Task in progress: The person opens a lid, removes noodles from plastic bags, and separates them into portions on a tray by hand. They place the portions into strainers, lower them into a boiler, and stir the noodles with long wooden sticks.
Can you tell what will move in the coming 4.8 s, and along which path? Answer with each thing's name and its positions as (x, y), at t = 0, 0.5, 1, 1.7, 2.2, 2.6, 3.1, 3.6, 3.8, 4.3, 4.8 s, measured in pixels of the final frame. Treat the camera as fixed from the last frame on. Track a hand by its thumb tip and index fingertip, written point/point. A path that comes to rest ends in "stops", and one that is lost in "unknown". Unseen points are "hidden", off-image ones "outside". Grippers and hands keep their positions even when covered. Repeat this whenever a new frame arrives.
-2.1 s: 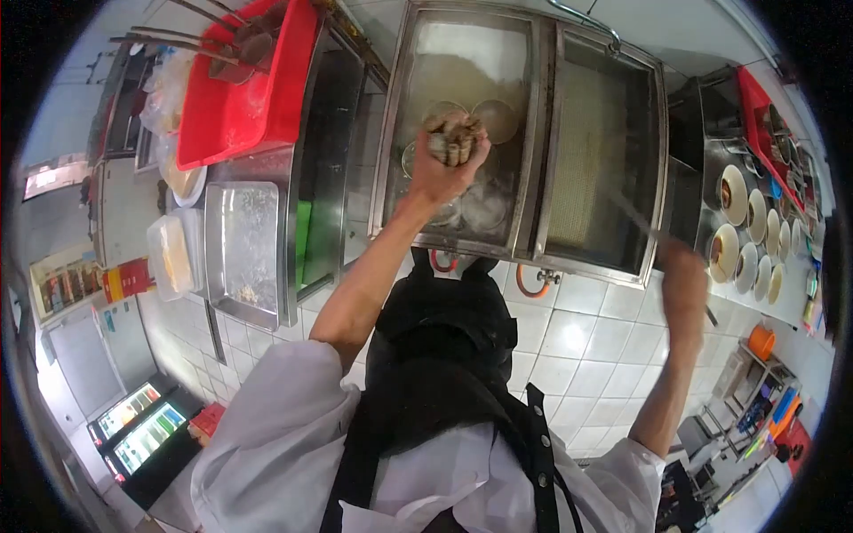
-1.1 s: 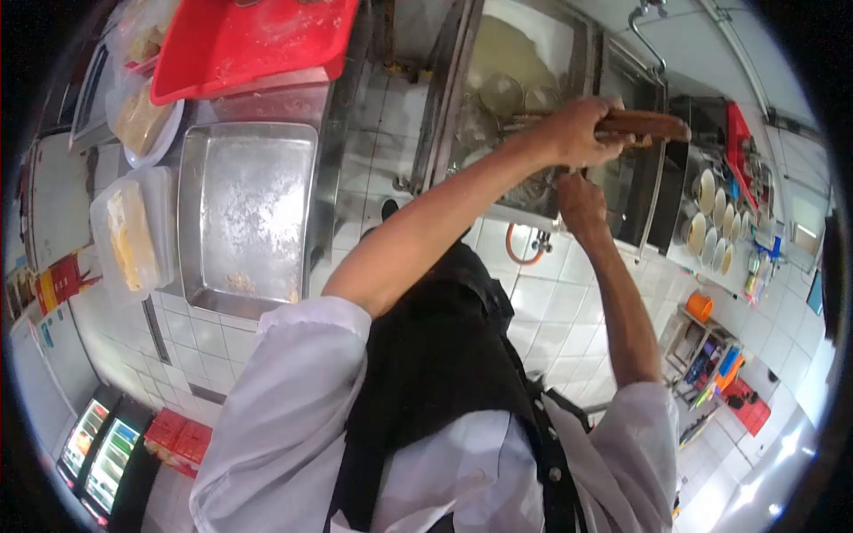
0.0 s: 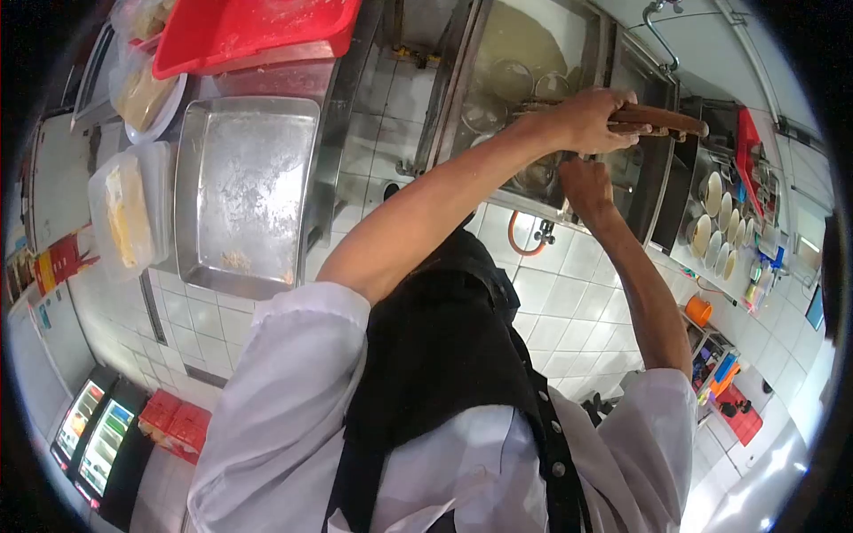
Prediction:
long stirring sticks: hidden hidden hidden hidden (611, 190) (559, 169) (557, 153) (550, 157) hidden hidden hidden
right hand: (568, 176)/(569, 178) (562, 174)/(562, 172) (569, 163)/(567, 152) (568, 174)/(571, 173) (577, 181)/(579, 184) (534, 160)/(535, 159) (525, 150)/(519, 135) (525, 151)/(523, 145) (520, 150)/(515, 139) (519, 148)/(509, 127) (513, 150)/(500, 128)

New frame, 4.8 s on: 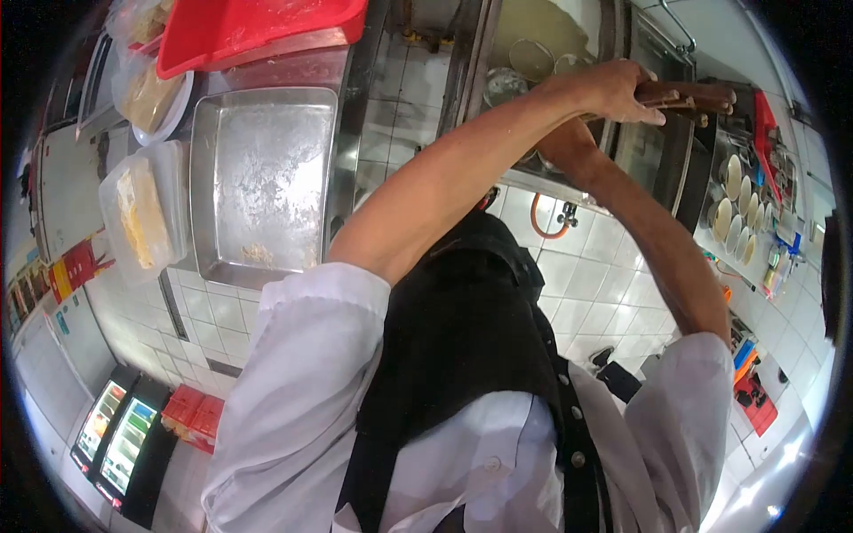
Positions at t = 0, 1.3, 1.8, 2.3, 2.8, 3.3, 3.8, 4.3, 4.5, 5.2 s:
bunch of wire noodle strainers with wooden handles: (584, 93) (582, 96) (581, 95) (563, 89) (580, 93) (580, 93) (579, 97) stops
long stirring sticks: hidden hidden hidden hidden (538, 52) (536, 55) (537, 59) (543, 67) (535, 79) (529, 80)
left hand: (660, 133)/(648, 104) (662, 131)/(650, 104) (668, 131)/(654, 103) (682, 122)/(675, 96) (677, 115)/(675, 108) (673, 122)/(676, 114) (675, 124)/(680, 115) (674, 122)/(676, 114) (676, 128)/(675, 120) (677, 129)/(675, 120)
right hand: (536, 133)/(522, 111) (538, 134)/(533, 121) (545, 139)/(535, 118) (583, 147)/(580, 122) (544, 76)/(544, 75) (544, 73)/(544, 75) (549, 81)/(547, 83) (547, 84)/(543, 81) (552, 89)/(543, 85) (544, 90)/(542, 90)

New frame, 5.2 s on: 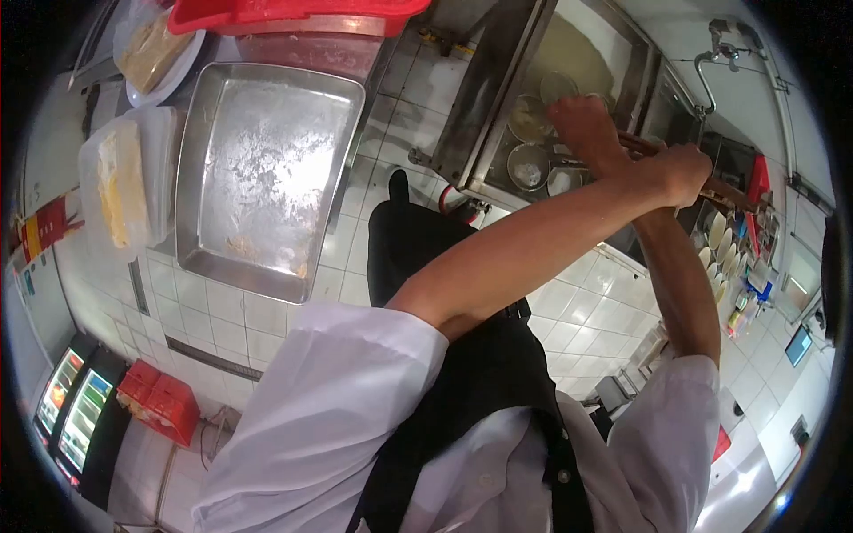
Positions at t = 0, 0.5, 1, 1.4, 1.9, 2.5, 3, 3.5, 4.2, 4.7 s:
bunch of wire noodle strainers with wooden handles: (606, 147) (603, 148) (604, 149) (605, 151) (602, 150) (613, 161) (640, 153) (660, 163) (659, 151) (652, 146)
long stirring sticks: (557, 115) (560, 117) (557, 114) (553, 117) (565, 118) (608, 198) (595, 201) (633, 297) (625, 167) (624, 165)
left hand: (687, 195)/(687, 185) (689, 195)/(688, 184) (686, 195)/(689, 188) (688, 195)/(692, 188) (687, 197)/(690, 189) (684, 244)/(691, 237) (711, 209)/(713, 205) (705, 199)/(700, 165) (701, 163)/(686, 145) (713, 165)/(682, 149)
right hand: (570, 128)/(567, 128) (569, 120)/(569, 122) (569, 119)/(568, 118) (568, 129)/(563, 126) (571, 116)/(567, 114) (593, 186)/(595, 185) (573, 208)/(576, 204) (632, 290)/(625, 275) (614, 156)/(614, 158) (596, 170)/(609, 168)

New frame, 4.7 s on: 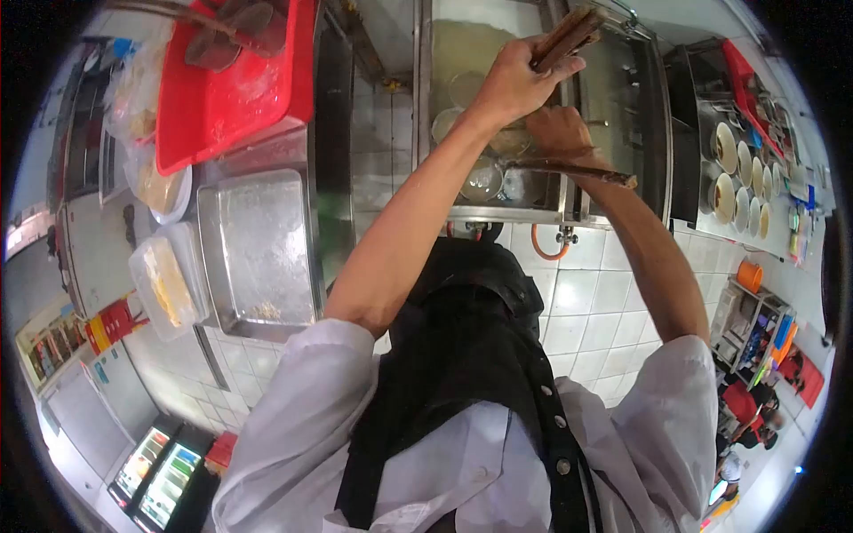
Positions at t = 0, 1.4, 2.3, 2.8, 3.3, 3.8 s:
bunch of wire noodle strainers with wooden handles: (517, 93) (508, 97) (508, 104) (506, 104) (506, 106) (506, 114)
left hand: (591, 63)/(562, 73) (590, 83)/(571, 73) (589, 101)/(574, 77) (587, 94)/(576, 72) (589, 96)/(576, 70) (582, 95)/(565, 79)
right hand: (533, 146)/(546, 138) (529, 115)/(524, 99) (531, 126)/(527, 107) (534, 128)/(531, 110) (532, 129)/(529, 112) (587, 81)/(576, 67)

